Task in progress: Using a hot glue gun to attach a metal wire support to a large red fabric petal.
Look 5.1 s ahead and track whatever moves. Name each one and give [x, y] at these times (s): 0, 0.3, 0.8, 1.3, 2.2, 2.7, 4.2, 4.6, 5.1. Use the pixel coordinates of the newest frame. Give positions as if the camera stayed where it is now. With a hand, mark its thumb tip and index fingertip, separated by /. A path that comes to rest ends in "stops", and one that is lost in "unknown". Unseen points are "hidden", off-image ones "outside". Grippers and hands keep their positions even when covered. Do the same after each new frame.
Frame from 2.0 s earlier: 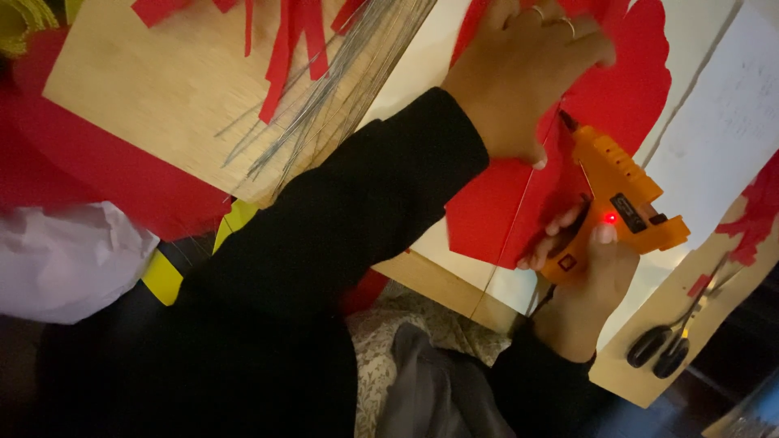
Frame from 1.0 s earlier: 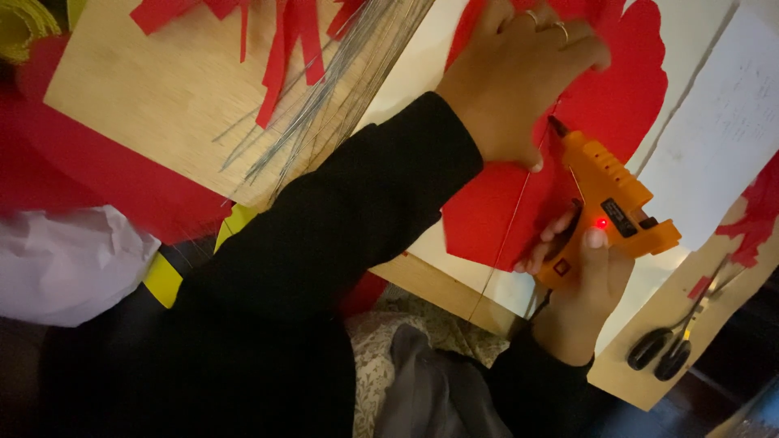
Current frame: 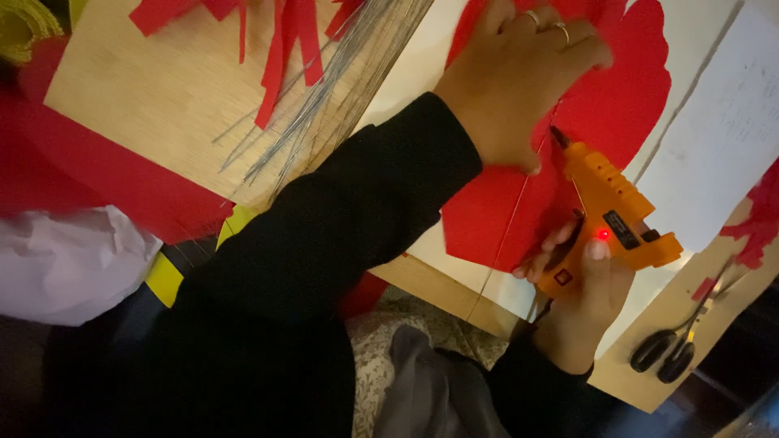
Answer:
orange hot glue gun: [606, 220] [603, 223] [603, 227] [604, 231] [600, 233] [601, 238] [595, 244] [591, 247] [589, 246]
left hand: [524, 166]/[600, 60] [528, 165]/[595, 66] [528, 165]/[597, 65] [524, 170]/[599, 65] [523, 169]/[598, 65] [527, 173]/[599, 63] [532, 183]/[601, 62] [524, 180]/[602, 58] [519, 181]/[599, 63]
right hand: [591, 241]/[575, 225] [587, 244]/[565, 235] [585, 248]/[559, 243] [590, 254]/[573, 232] [582, 254]/[560, 246] [583, 259]/[552, 260] [578, 267]/[553, 265] [572, 272]/[544, 272] [572, 269]/[549, 268]

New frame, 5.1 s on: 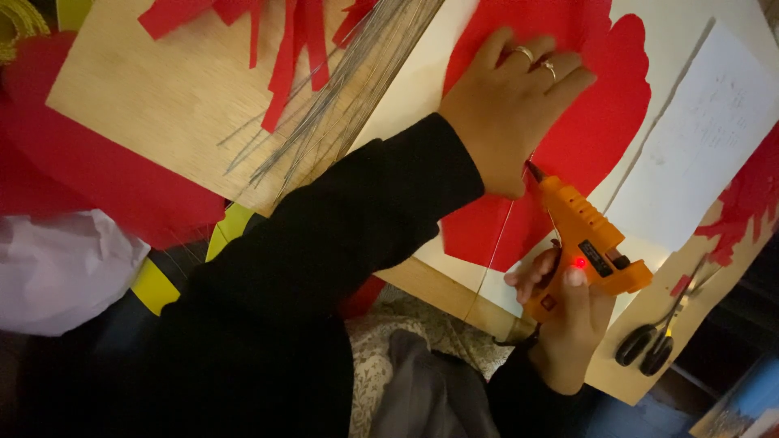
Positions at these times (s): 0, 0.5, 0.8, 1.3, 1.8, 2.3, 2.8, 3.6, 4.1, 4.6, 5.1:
orange hot glue gun: [583, 246] [585, 249] [588, 256] [581, 246] [585, 254] [585, 254] [586, 255] [587, 255] [584, 257] [584, 258] [702, 236]
right hand: [568, 267]/[545, 267] [571, 273]/[545, 269] [574, 278]/[551, 275] [566, 266]/[543, 266] [570, 277]/[544, 279] [570, 275]/[548, 275] [570, 275]/[547, 279] [570, 277]/[541, 279] [564, 279]/[540, 280] [567, 278]/[541, 284] [699, 247]/[687, 223]

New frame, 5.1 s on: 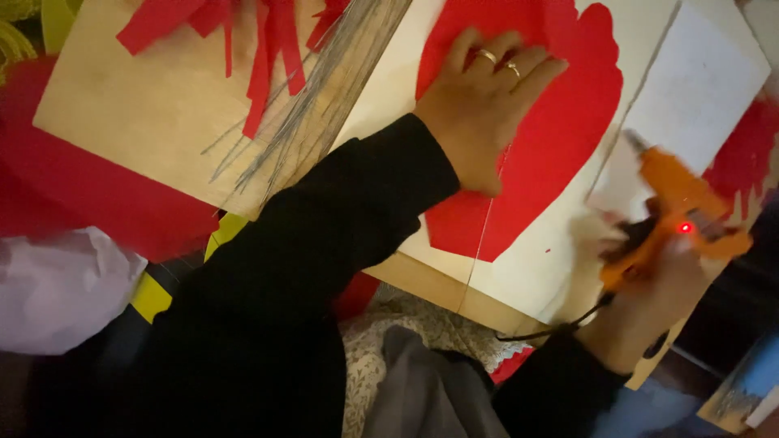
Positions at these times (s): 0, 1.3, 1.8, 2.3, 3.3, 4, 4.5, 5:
orange hot glue gun: [679, 213] [678, 187] stops
narrow red fabric strip: hidden [538, 152] [508, 187] [507, 166] [506, 178] [504, 166] [504, 169] [544, 164]
left hand: [492, 189]/[558, 61] [499, 188]/[576, 36] [490, 165]/[568, 49] [509, 179]/[555, 50] [506, 169]/[558, 47] [500, 185]/[564, 48] [498, 196]/[555, 57] [521, 209]/[562, 69]
right hand: [680, 224]/[669, 202] [538, 169]/[544, 159] [521, 205]/[506, 191] [510, 237]/[500, 187] [529, 163]/[533, 127] [558, 139]/[535, 88] [489, 179]/[524, 135] [603, 273]/[596, 255]

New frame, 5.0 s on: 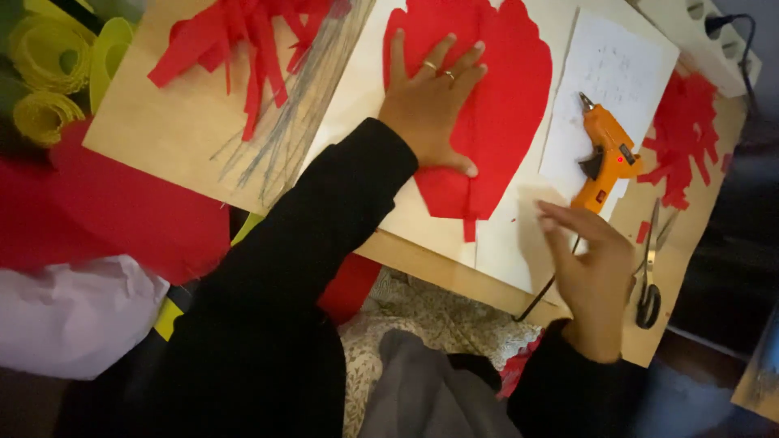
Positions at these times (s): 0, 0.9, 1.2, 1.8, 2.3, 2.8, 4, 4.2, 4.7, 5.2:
orange hot glue gun: [611, 151] [623, 158] [632, 163] [635, 178] [631, 177] [630, 177] [582, 162] [581, 162] [592, 196] [524, 210]
narrow red fabric strip: [473, 144] [473, 144] [478, 133] [468, 89] [474, 80] stops
left hand: [475, 182]/[482, 65] [471, 187]/[492, 171] [472, 180]/[467, 191] [476, 58]/[476, 65] [484, 192]/[489, 177] [480, 212]/[477, 144] [474, 221]/[485, 139] [472, 222]/[486, 139] [473, 226]/[486, 127] [472, 225]/[492, 111]
right hand: [544, 218]/[540, 208] [608, 203]/[602, 209] [625, 204]/[606, 188] [623, 226]/[605, 193] [615, 225]/[610, 180] [617, 228]/[606, 184] [545, 214]/[547, 167] [544, 214]/[545, 168] [542, 259]/[556, 197] [517, 234]/[494, 221]

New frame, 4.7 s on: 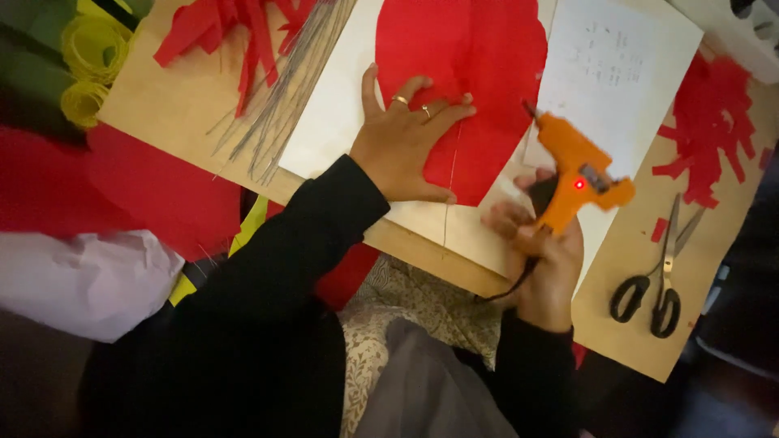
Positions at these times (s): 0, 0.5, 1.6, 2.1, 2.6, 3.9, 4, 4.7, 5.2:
orange hot glue gun: [576, 174] [505, 188] [500, 178] [501, 180] [505, 181] [500, 187] [501, 188] [504, 191] [505, 195]
left hand: [458, 207]/[471, 105] [459, 207]/[474, 87] [461, 207]/[465, 73] stops
right hand: [519, 238]/[540, 176] [492, 210]/[478, 201] [488, 202]/[475, 199] [488, 203]/[477, 203] [491, 205]/[479, 205] [487, 211]/[476, 210] [488, 212]/[478, 212] [489, 215]/[481, 213] [491, 219]/[477, 221]

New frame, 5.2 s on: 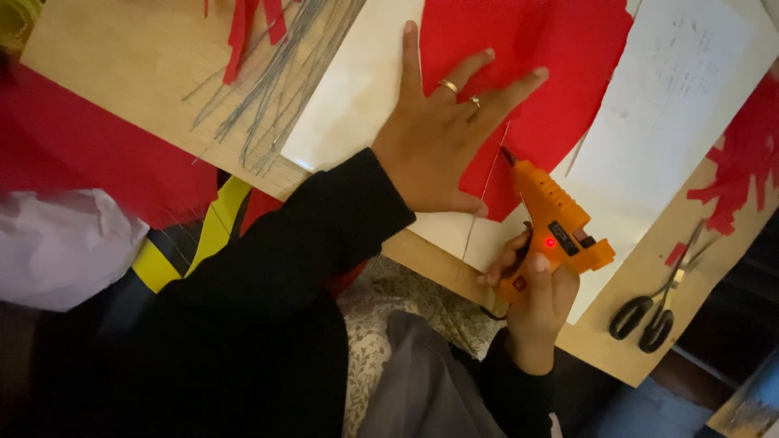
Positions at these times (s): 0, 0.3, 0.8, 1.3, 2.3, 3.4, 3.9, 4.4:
orange hot glue gun: [553, 226] [551, 226] [552, 231] [549, 233] [544, 235] [544, 244] stops
right hand: [536, 255]/[511, 246] [535, 254]/[513, 244] [534, 261]/[512, 251] [531, 263]/[512, 249] [527, 265]/[510, 255] [525, 274]/[513, 258] [524, 275]/[507, 263] [524, 275]/[507, 264]

